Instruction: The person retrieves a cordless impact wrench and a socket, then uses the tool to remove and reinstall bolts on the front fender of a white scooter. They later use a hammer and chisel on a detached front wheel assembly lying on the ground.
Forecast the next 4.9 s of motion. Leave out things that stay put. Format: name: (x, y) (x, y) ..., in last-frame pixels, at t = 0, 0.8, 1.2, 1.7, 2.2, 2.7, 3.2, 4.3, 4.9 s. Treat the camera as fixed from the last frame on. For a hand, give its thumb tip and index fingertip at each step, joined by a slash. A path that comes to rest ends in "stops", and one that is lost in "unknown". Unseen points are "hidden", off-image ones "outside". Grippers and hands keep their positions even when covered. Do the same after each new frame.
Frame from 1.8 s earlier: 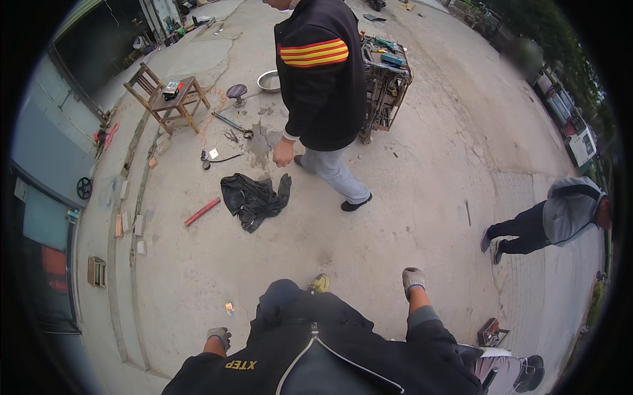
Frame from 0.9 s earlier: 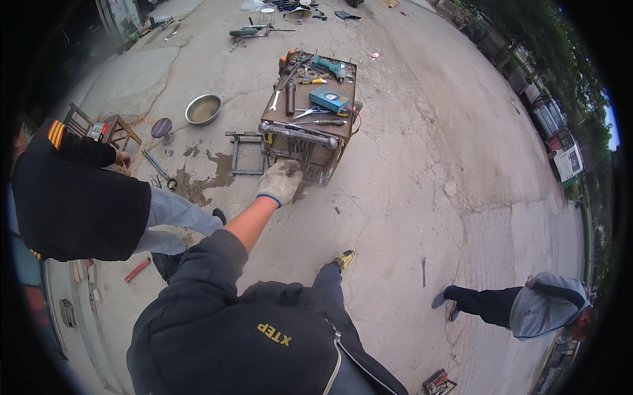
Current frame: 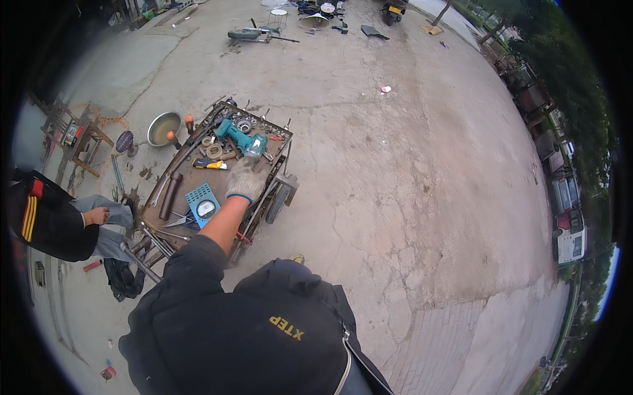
left hand: (263, 166)/(256, 159) (262, 128)/(249, 135) (283, 64)/(274, 65) (284, 70)/(277, 77) (287, 74)/(286, 86) (282, 17)/(280, 27) (300, 31)/(303, 40) (277, 16)/(280, 23) (313, 16)/(318, 18)
right hand: (353, 349)/(351, 348) (435, 166)/(431, 165) (411, 142)/(408, 142) (402, 109)/(401, 109) (381, 37)/(382, 40) (389, 46)/(388, 47) (380, 31)/(379, 31) (342, 5)/(342, 6) outside/(297, 1)

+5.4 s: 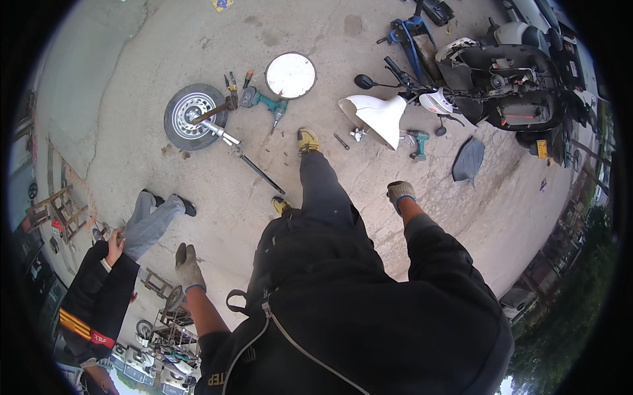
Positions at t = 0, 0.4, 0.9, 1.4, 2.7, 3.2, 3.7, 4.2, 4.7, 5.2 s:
long steel socket: (341, 140) (341, 140) (341, 140) (341, 140) (285, 273) (284, 261) (214, 268) (142, 230) (95, 191) (83, 163)
left hand: (189, 247)/(184, 244) (198, 252)/(197, 250) (234, 272)/(231, 271) (258, 259)/(252, 260) (265, 306)/(270, 304) (252, 298)/(258, 295) (186, 281)/(189, 281) (113, 239)/(114, 239) (66, 192)/(68, 193) (54, 157)/(56, 157)
right hand: (391, 191)/(391, 189) (376, 240)/(376, 242) (365, 185)/(366, 185) (350, 147)/(357, 145) (258, 175)/(267, 172) (220, 164)/(228, 159) (94, 175)/(99, 167) (109, 139)/(117, 134) (85, 93)/(90, 91) (61, 59)/(66, 54)

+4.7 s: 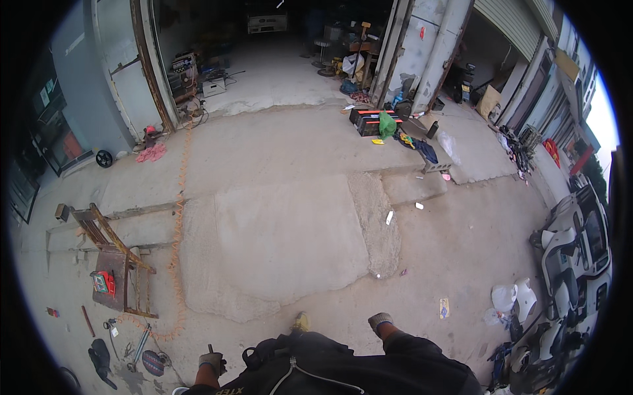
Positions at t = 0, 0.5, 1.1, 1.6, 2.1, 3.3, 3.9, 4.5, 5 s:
long steel socket: (211, 351) (214, 309) (241, 175) hidden hidden hidden hidden (434, 272) (456, 246)
left hand: (220, 356)/(222, 359) (221, 288)/(222, 291) (261, 130)/(260, 134) (300, 95)/(298, 97) (369, 87)/(365, 89) (352, 199)/(350, 197) (365, 251)/(362, 248) (455, 296)/(452, 294) (421, 242)/(418, 240)
right hand: (372, 324)/(373, 324) (347, 223)/(351, 223) (366, 183)/(368, 189) (358, 106)/(361, 113) (210, 185)/(208, 189) (201, 214)/(202, 214) (220, 319)/(220, 316) (328, 383)/(319, 386) (433, 389)/(426, 392)

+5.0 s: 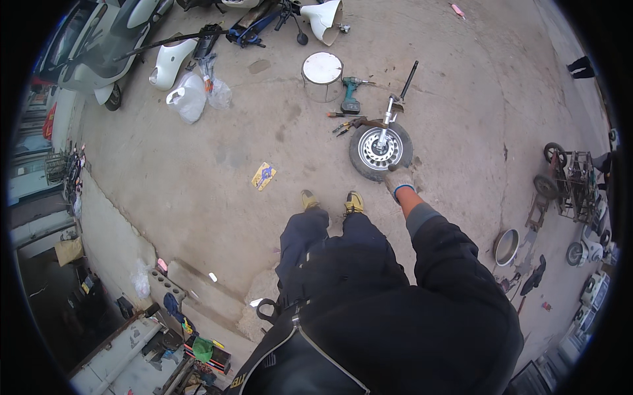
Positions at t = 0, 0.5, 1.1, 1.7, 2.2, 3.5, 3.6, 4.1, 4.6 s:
teal cordless impact wrench: (350, 93) (350, 93) (352, 116) (329, 131) (400, 227) (528, 215) (532, 214) (591, 148) (603, 130)
long steel socket: (218, 243) (175, 209) (207, 252) (323, 101) (307, 94) (519, 99) (524, 96) (566, 79) (602, 113)
left hand: (273, 329)/(274, 329) (186, 213)/(187, 206) (212, 253)/(212, 255) (331, 101)/(328, 111) (315, 101)/(310, 108) (520, 105)/(519, 104) (525, 101)/(525, 101) (568, 83)/(565, 80) unknown
right hand: (385, 173)/(389, 167) (342, 127)/(353, 123) (353, 104)/(359, 104) (333, 152)/(342, 135) (378, 235)/(386, 223) (511, 220)/(508, 225) (525, 206)/(523, 210) (586, 144)/(586, 145) (599, 126)/(600, 126)

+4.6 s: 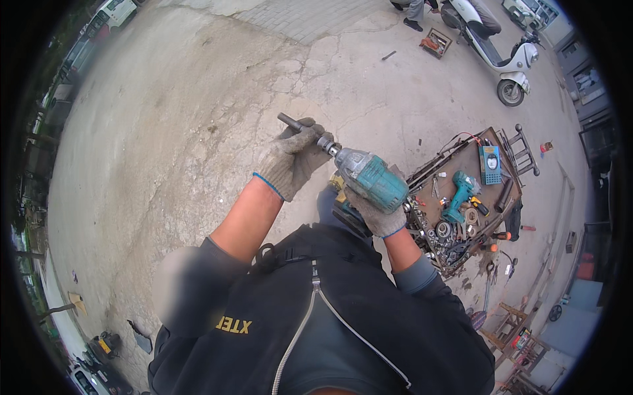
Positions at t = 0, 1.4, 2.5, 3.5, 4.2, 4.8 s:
teal cordless impact wrench: (368, 184) (530, 89) (580, 123) (578, 89) (555, 52) (530, 25)
long steel socket: (305, 131) (494, 33) (561, 91) (566, 80) (543, 47) (522, 16)
left hand: (307, 127)/(314, 119) (492, 26)/(495, 30) (566, 94)/(563, 99) (569, 83)/(567, 84) (544, 45)/(542, 46) (519, 12)/(520, 13)
right hand: (349, 194)/(351, 177) (528, 82)/(527, 86) (581, 123)/(580, 122) (577, 88)/(575, 87) (553, 49)/(552, 48) (530, 26)/(529, 24)

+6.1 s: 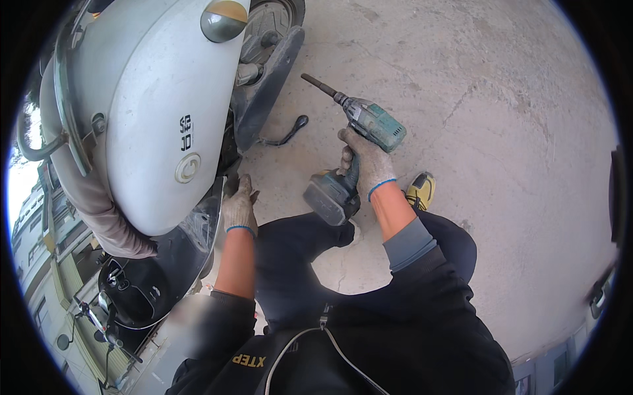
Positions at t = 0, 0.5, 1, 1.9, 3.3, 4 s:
teal cordless impact wrench: (362, 141) (341, 108) (342, 109) (331, 156) (315, 166) (323, 158)
long steel socket: (322, 87) (306, 69) (306, 69) (279, 136) (271, 136) (283, 139)
left hand: (242, 177)/(236, 176) (230, 133)/(229, 142) (232, 131)/(229, 139) (241, 128)/(235, 133) (242, 131)/(240, 128) (246, 135)/(236, 126)
right hand: (346, 136)/(347, 139) (327, 102)/(326, 108) (329, 103)/(328, 111) (316, 156)/(316, 157) (311, 172)/(300, 161) (314, 172)/(314, 161)

